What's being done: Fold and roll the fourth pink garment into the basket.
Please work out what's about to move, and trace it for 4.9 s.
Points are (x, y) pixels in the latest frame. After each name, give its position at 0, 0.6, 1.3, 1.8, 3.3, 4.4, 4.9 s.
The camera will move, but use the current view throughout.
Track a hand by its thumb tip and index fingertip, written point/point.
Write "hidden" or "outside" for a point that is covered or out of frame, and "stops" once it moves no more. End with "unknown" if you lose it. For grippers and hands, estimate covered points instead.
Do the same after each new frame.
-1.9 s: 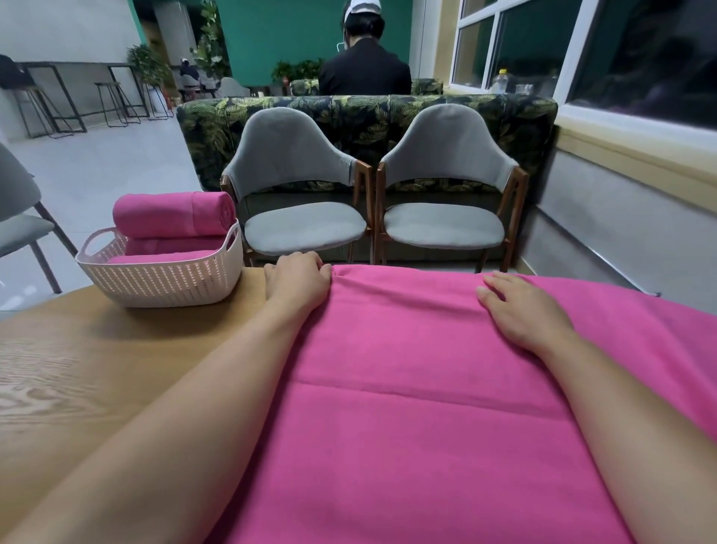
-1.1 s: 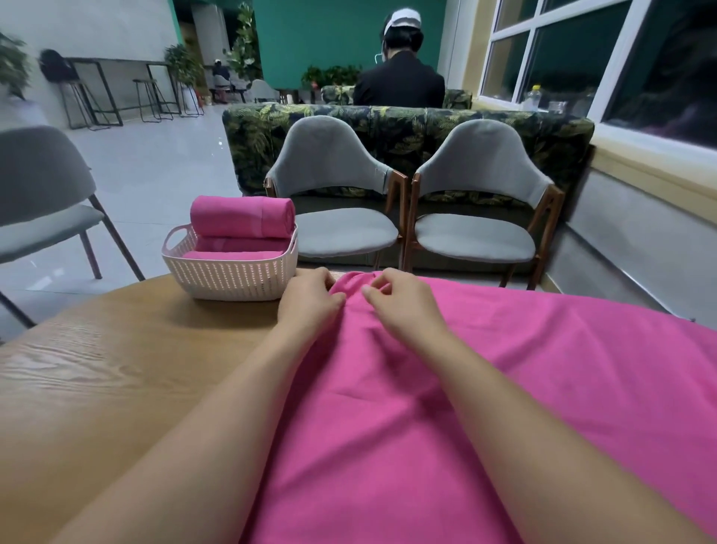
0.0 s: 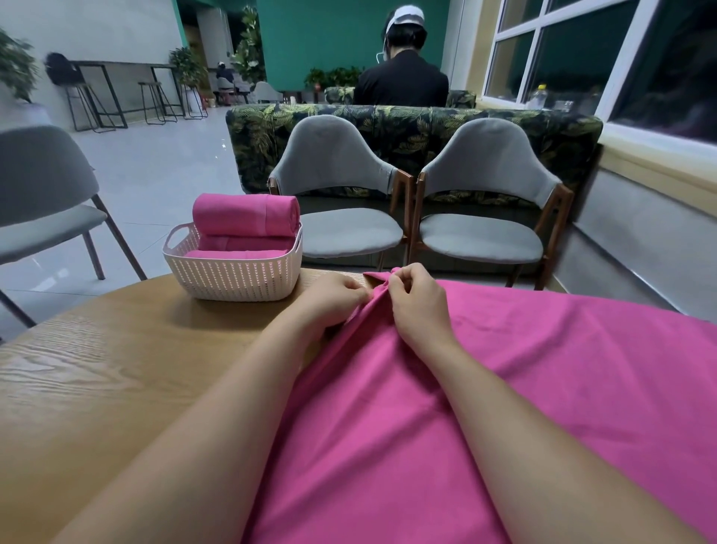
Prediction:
large pink cloth garment: (470, 432) (463, 430) (455, 422) (455, 424) (510, 472) outside outside
left hand: (369, 294)/(366, 306) (344, 288)/(341, 290) (345, 262)/(344, 250) (344, 269)/(348, 262) (341, 306)/(335, 304) outside/(493, 466) outside/(544, 495)
right hand: (396, 277)/(393, 284) (394, 290)/(390, 292) (395, 290)/(390, 289) (396, 287)/(392, 286) (454, 342)/(467, 315) (652, 528)/(654, 460) outside

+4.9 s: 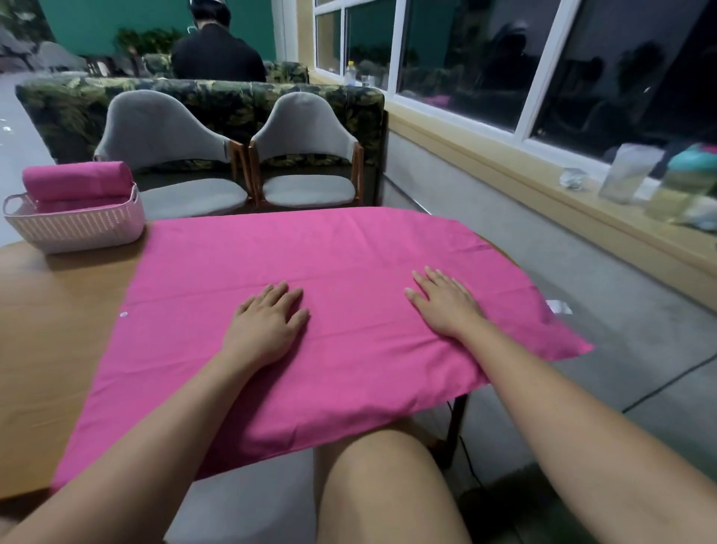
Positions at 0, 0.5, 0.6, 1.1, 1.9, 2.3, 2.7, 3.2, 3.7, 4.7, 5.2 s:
large pink cloth garment: (330, 320) (321, 319) (328, 317) (325, 319) (326, 323) (328, 313) (328, 313) (331, 305) (334, 308) (328, 331) (337, 302)
left hand: (305, 309)/(298, 285) (304, 308)/(297, 285) (304, 311)/(297, 287) (263, 378)/(264, 336) (291, 441)/(301, 380) (238, 444)/(241, 401) (270, 416)/(266, 376) (159, 397)/(174, 382) (160, 372)/(178, 348) (123, 443)/(166, 406) (157, 350)/(185, 328)
right hand: (410, 290)/(417, 271) (432, 280)/(442, 263) (391, 298)/(395, 280) (375, 390)/(364, 346) (419, 403)/(387, 366) (413, 377)/(396, 352) (377, 355)/(378, 357) (395, 353)/(393, 349) (376, 325)/(378, 322) (391, 371)/(383, 367) (359, 309)/(355, 302)

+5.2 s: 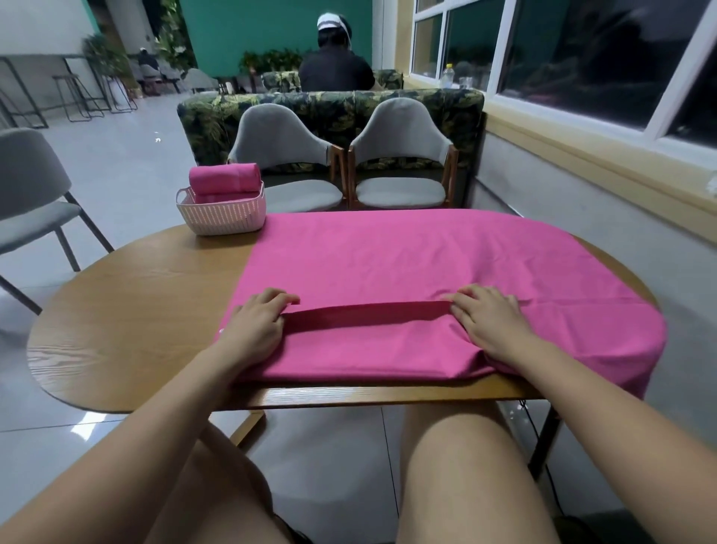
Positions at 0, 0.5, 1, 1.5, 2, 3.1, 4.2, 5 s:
large pink cloth garment: (431, 297) (427, 322) (429, 321) (436, 294) (437, 318) (433, 327) (435, 326) (434, 338)
left hand: (278, 320)/(298, 305) (267, 356)/(291, 333) (263, 345)/(288, 326) (284, 312)/(301, 294) (285, 351)/(307, 327) (286, 316)/(303, 298) (291, 297)/(304, 280) (282, 354)/(305, 324)
right hand: (453, 307)/(448, 300) (472, 340)/(460, 330) (487, 320)/(475, 313) (462, 299)/(452, 296) (490, 336)/(474, 332) (464, 298)/(457, 291) (471, 280)/(467, 278) (488, 337)/(479, 331)

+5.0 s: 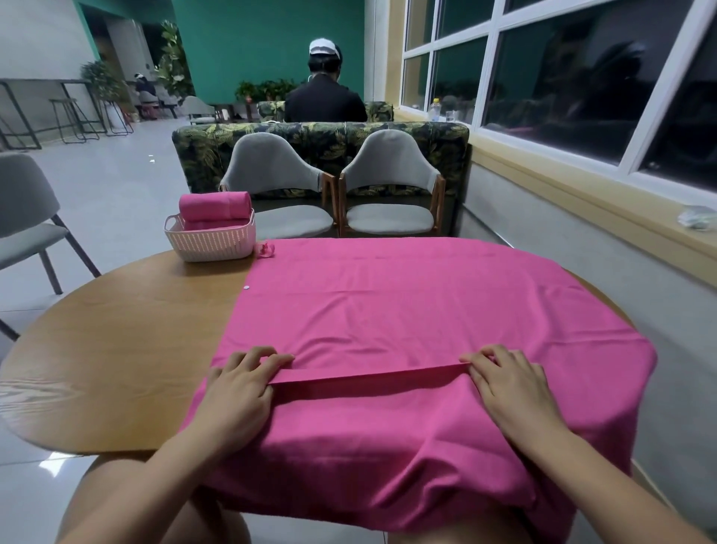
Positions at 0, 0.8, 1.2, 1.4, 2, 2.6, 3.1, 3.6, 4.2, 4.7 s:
large pink cloth garment: (420, 370) (411, 362) (396, 318) (398, 322) (406, 323) (409, 343) (412, 345) (391, 337) (384, 335) (384, 329)
left hand: (265, 388)/(291, 356) (255, 306)/(276, 299) (243, 214)/(252, 223) (260, 236)/(269, 238) (280, 269)/(281, 268) (273, 292)/(274, 294) (264, 272)/(265, 275) (258, 261)/(255, 267) (263, 260)/(259, 261) (262, 258)/(257, 260)
right hand: (475, 369)/(466, 362) (482, 275)/(479, 285) (464, 192)/(470, 202) (442, 216)/(452, 226) (427, 263)/(433, 267) (437, 288)/(442, 292) (443, 287)/(447, 294) (414, 235)/(417, 242) (412, 255)/(416, 261) (418, 249)/(418, 256)

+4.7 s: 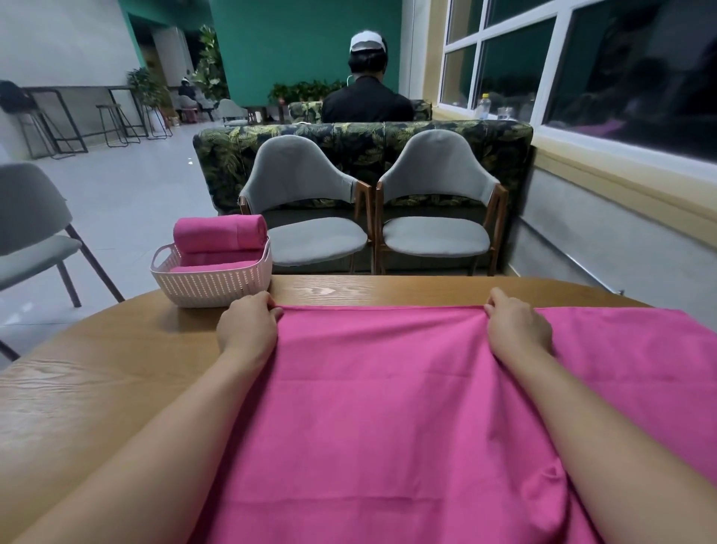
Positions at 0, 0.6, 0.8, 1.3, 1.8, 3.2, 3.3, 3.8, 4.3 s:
large pink cloth garment: (448, 426) (450, 426) (446, 425) (456, 423) (461, 418) (505, 456) (506, 455) (510, 424) (505, 416)
left hand: (277, 307)/(270, 310) (265, 307)/(266, 304) (262, 308)/(266, 300) (351, 285)/(349, 286) (472, 301)/(471, 304) stops
right hand: (495, 301)/(496, 312) (489, 301)/(492, 312) (486, 302)/(490, 310) (484, 301)/(488, 308) (484, 302)/(487, 305) (714, 487)/outside outside (708, 340)/outside outside

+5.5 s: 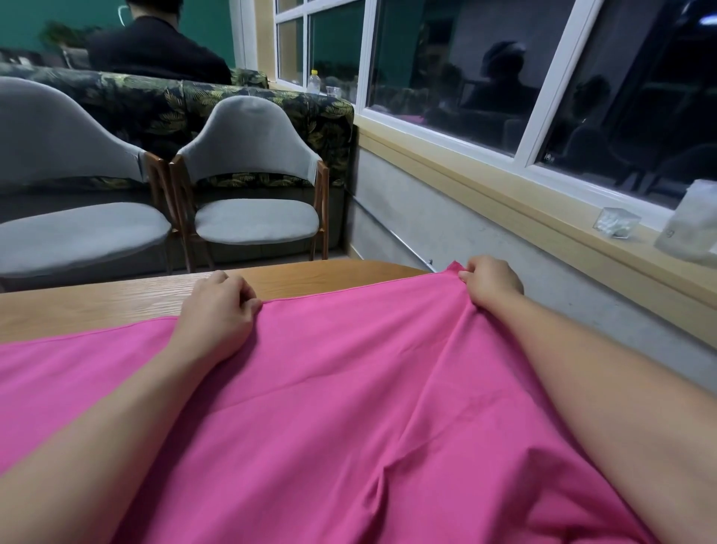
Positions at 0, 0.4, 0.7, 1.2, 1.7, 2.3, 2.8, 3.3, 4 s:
large pink cloth garment: (308, 426) (311, 433) (309, 440) (311, 440) (312, 455) (235, 540) (240, 491) (242, 416) (238, 402)
left hand: (256, 303)/(250, 304) (257, 302)/(251, 304) (257, 303)/(251, 304) (255, 303)/(249, 306) (249, 302)/(245, 300) (42, 478)/(52, 420) (59, 419)/(61, 363) (92, 341)/(88, 307) (86, 344)/(79, 315)
right hand: (464, 273)/(470, 282) (485, 289)/(496, 303) (515, 348)/(533, 361) (553, 353)/(567, 362) (543, 334)/(552, 333) (314, 439)/(321, 375) (311, 396)/(320, 340) (290, 331)/(303, 294) (282, 314)/(298, 286)

